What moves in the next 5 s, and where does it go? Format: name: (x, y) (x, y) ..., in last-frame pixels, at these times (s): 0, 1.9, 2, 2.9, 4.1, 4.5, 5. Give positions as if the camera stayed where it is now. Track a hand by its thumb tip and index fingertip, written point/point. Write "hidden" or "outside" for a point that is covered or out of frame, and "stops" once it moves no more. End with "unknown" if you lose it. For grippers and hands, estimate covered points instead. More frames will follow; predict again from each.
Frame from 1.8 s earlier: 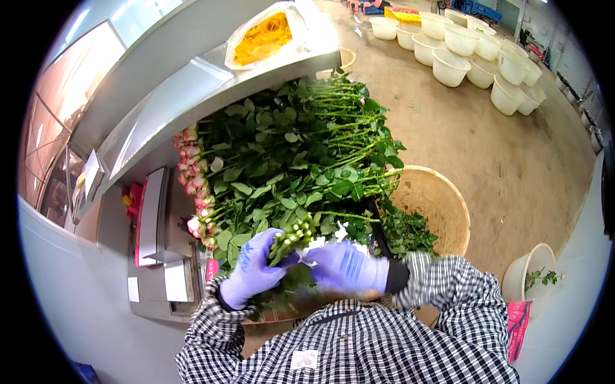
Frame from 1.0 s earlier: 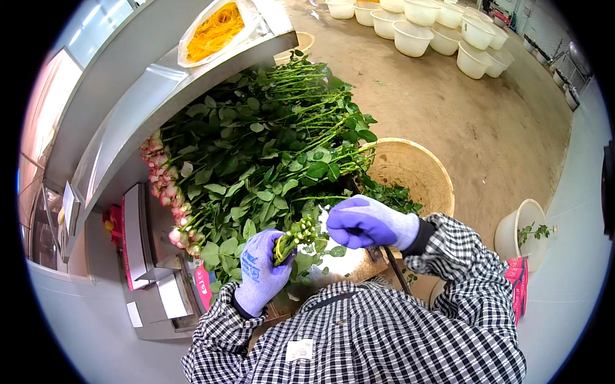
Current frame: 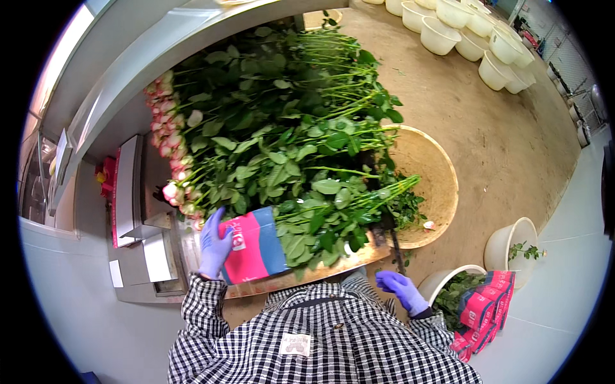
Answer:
rose bouquet in pink and blue wrapper: (293, 233) (456, 276) (456, 276) (426, 296) (400, 310) (414, 289) (358, 260)
clear plastic sleeve: hidden (129, 54) (130, 53) (275, 218) (295, 233) (336, 264) (289, 272)
left hand: (238, 233)/(225, 214) (114, 76)/(116, 82) (113, 73)/(117, 81) (308, 240)/(305, 242) (310, 258)/(308, 255) (371, 311)/(377, 302) (377, 309)/(379, 304)
right hand: (385, 276)/(379, 273) (418, 288)/(423, 276) (418, 289)/(423, 277) (423, 323)/(439, 294) (409, 333)/(412, 316) (414, 307)/(410, 299) (297, 260)/(301, 251)

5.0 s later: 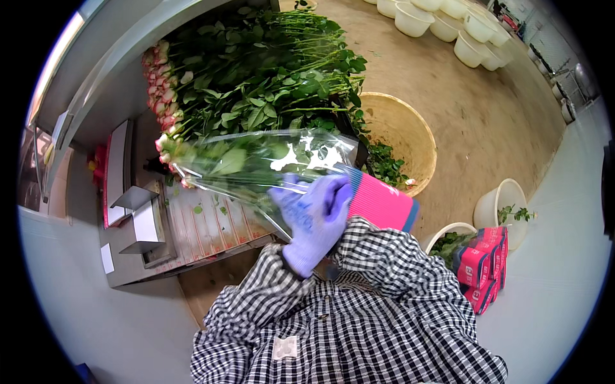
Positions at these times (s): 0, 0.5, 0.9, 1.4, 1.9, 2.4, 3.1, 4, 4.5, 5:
rose bouquet in pink and blue wrapper: (336, 190) (297, 200) (291, 196) (266, 216) (285, 219) (457, 276) (471, 299) (452, 318) hidden hidden
clear plastic sleeve: (264, 171) (243, 188) (243, 204) (231, 227) (270, 225) (431, 249) (455, 294) hidden hidden hidden
white wrapper sheet with pink edge: (117, 168) (117, 168) (117, 168) (117, 168) (117, 168) (117, 168) (117, 168) (117, 168) (117, 168) (104, 167)
left hand: (353, 203)/(353, 192) (295, 167)/(294, 166) (309, 256)/(311, 251) (316, 224)/(316, 221) (317, 224)/(314, 222) (446, 370)/(459, 364) (492, 285)/(498, 279) (277, 322)/(279, 314) (186, 318)/(186, 312) (102, 264)/(99, 258)
right hand: (277, 192)/(281, 185) (261, 228)/(259, 220) (267, 210)/(266, 199) (243, 243)/(237, 226) (340, 216)/(324, 219) (436, 306)/(427, 295) (456, 299)/(450, 292) (352, 281)/(348, 289) (112, 226)/(106, 216) (103, 188)/(105, 187)

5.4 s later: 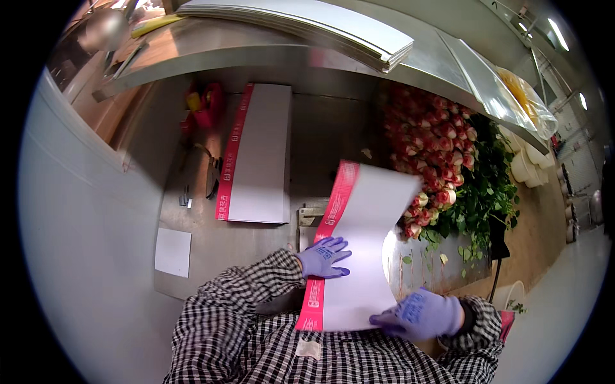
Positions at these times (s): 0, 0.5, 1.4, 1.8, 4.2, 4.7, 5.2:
white wrapper sheet with pink edge: (357, 248) (351, 262) (339, 292) (337, 303) (331, 276) stops
white cardboard divider strip: (312, 17) (312, 17) (332, 192) (324, 204) (365, 187) (373, 182) (373, 182)
pink and cream rose: hidden hidden hidden hidden (455, 254) (379, 279) (383, 276)
left hand: (348, 274)/(349, 250) (333, 272)/(336, 245) (318, 266)/(320, 252) (317, 267)/(320, 249) (320, 271)/(325, 247) (320, 290)/(320, 280) (316, 292)/(317, 280)
right hand: (388, 334)/(374, 321) (349, 6)/outside (358, 250)/(356, 247) (346, 251)/(343, 250) (454, 241)/(451, 229) (429, 246)/(425, 228) (493, 191)/(491, 187)

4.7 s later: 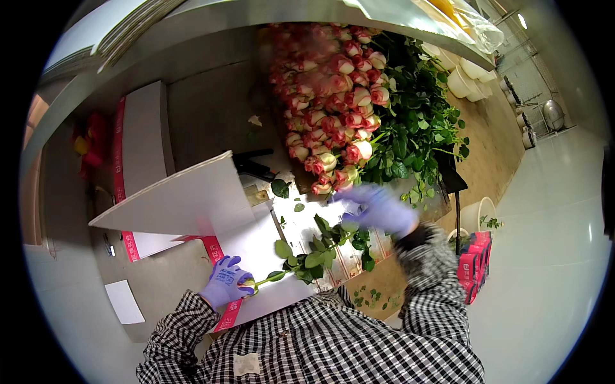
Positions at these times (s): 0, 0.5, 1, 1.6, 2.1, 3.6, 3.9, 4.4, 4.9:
white wrapper sheet with pink edge: (255, 274) (256, 269) (255, 273) (261, 289) (256, 296) (257, 296) (258, 295) (259, 285) (261, 282)
pink and cream rose: (317, 254) (321, 249) (320, 250) (288, 269) (286, 275) stops
pair of pink and cream roses: hidden (427, 142) (519, 144) (305, 234) (298, 239) (296, 245) (298, 246) stops
pink and cream rose: hidden hidden hidden hidden hidden hidden hidden (390, 156) (440, 153)
left hand: (252, 293)/(251, 280) (250, 296)/(249, 281) (250, 289)/(249, 274) (256, 283)/(258, 273) (258, 289)/(244, 259) (246, 276)/(226, 263) (247, 272)/(227, 240) (238, 270)/(235, 257) (235, 269)/(232, 260)
right hand: (349, 220)/(337, 200) (425, 126)/(421, 121) (521, 128)/(525, 123) (291, 247)/(274, 226) (289, 256)/(283, 250) (262, 254)/(256, 249) (266, 258)/(254, 253) (378, 141)/(383, 138) (407, 158)/(401, 151)

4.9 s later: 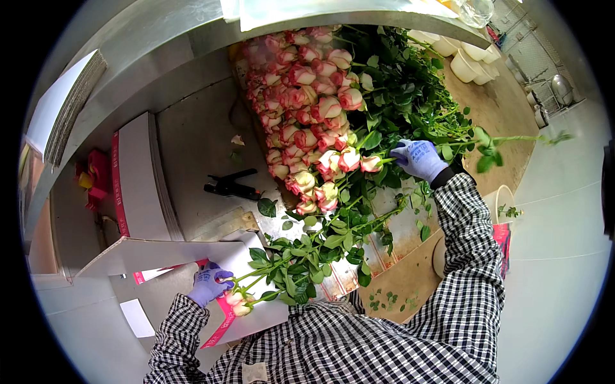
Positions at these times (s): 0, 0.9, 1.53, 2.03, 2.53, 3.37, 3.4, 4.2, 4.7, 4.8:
white wrapper sheet with pink edge: (248, 302) (244, 314) (244, 314) (244, 314) (244, 314) (244, 314) (244, 314) (244, 314) (242, 319) (234, 326)
white cardboard divider strip: (173, 254) (173, 254) (173, 254) (173, 254) (173, 254) (173, 254) (173, 254) (173, 254) (219, 300) (234, 290)
pink and cream rose: (437, 152) (273, 255) (272, 252) (281, 253) (284, 254) (238, 267) (238, 267) (238, 267) hidden hidden
pink and cream rose: hidden hidden (361, 171) (371, 176) (459, 248) (263, 241) (264, 241) (260, 242) hidden hidden
left hand: (232, 287)/(229, 278) (239, 278)/(216, 256) (240, 280)/(225, 256) (235, 278)/(226, 263) (237, 272)/(226, 259) (241, 274)/(228, 269) (242, 275)/(229, 270) (239, 271)/(217, 263) (225, 267)/(215, 254) (216, 275)/(208, 257)
right hand: (399, 162)/(392, 154) (258, 263)/(246, 258) (256, 262)/(248, 258) (366, 175)/(361, 161) (466, 239)/(470, 213) (245, 255)/(238, 248) (245, 254)/(237, 246) (241, 261)/(240, 246) (270, 304)/(260, 299) (279, 299)/(271, 293)

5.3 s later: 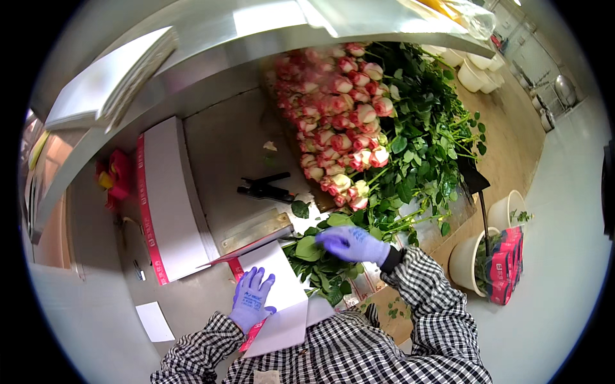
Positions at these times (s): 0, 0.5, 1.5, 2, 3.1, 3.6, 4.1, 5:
white wrapper sheet with pink edge: (258, 322) (261, 318) (260, 322) (254, 328) (239, 256) (237, 253) (248, 325) (270, 326)
white cardboard divider strip: (281, 300) (280, 300) (279, 300) (279, 298) (276, 296) (274, 295) (280, 304) (305, 314)
bunch of four pink and cream roses: hidden (398, 177) (528, 89) (449, 160) (440, 229) (423, 230) (414, 278) (310, 258)
left hand: (275, 311)/(272, 278) (272, 313)/(270, 279) (273, 313)/(269, 280) (274, 312)/(269, 278) (269, 312)/(265, 279) (270, 312)/(265, 278) (271, 305)/(269, 273) (268, 293)/(268, 284)
right hand: (328, 251)/(321, 238) (402, 185)/(394, 159) (544, 78)/(547, 69) (450, 161)/(441, 145) (443, 244)/(452, 233) (417, 243)/(426, 241) (435, 281)/(419, 265) (305, 284)/(295, 275)

